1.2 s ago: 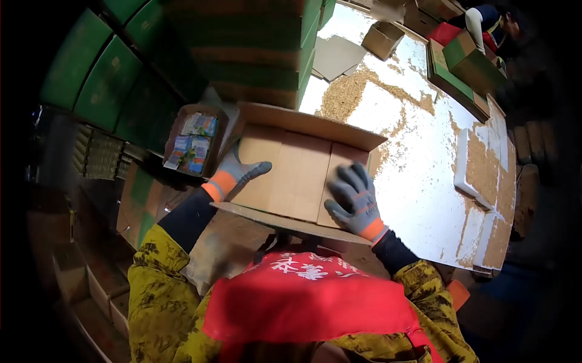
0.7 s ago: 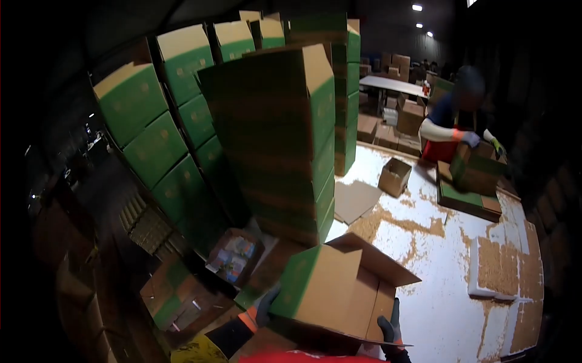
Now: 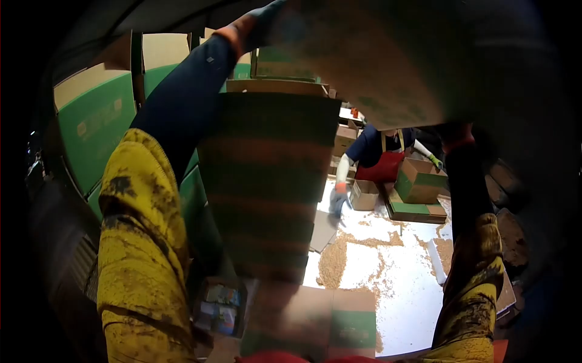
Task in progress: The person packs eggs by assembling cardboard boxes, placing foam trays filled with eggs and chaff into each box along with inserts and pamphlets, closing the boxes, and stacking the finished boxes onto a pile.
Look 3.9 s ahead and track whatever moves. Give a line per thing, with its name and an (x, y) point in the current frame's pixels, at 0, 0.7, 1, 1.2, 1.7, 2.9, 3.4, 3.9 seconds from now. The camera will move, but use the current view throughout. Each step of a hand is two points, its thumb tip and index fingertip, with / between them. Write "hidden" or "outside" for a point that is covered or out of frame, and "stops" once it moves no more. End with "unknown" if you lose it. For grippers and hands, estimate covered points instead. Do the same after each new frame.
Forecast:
open green and brown cardboard box: (382, 56) (270, 82) hidden hidden hidden hidden hidden hidden
tall stack of green and brown boxes: (266, 186) (266, 186) (266, 186) (266, 186) (274, 182) (272, 202) stops
flattened green and brown cardboard boxes: (311, 322) (311, 322) (311, 322) (311, 322) (311, 322) (317, 298) (314, 312) (373, 310)
left hand: (280, 11)/(291, 19) (200, 121)/(209, 117) (198, 175)/(198, 162) (210, 219)/(208, 210) (233, 215)/(229, 207) (273, 306)/(263, 285) (281, 308)/(260, 291) (339, 311)/(326, 303)
right hand: (438, 91)/(423, 86) (348, 56)/(336, 61) (343, 181)/(341, 168) (311, 264)/(320, 246) (291, 251)/(291, 247) (349, 315)/(368, 305) (353, 334)/(381, 328) (418, 320)/(426, 312)

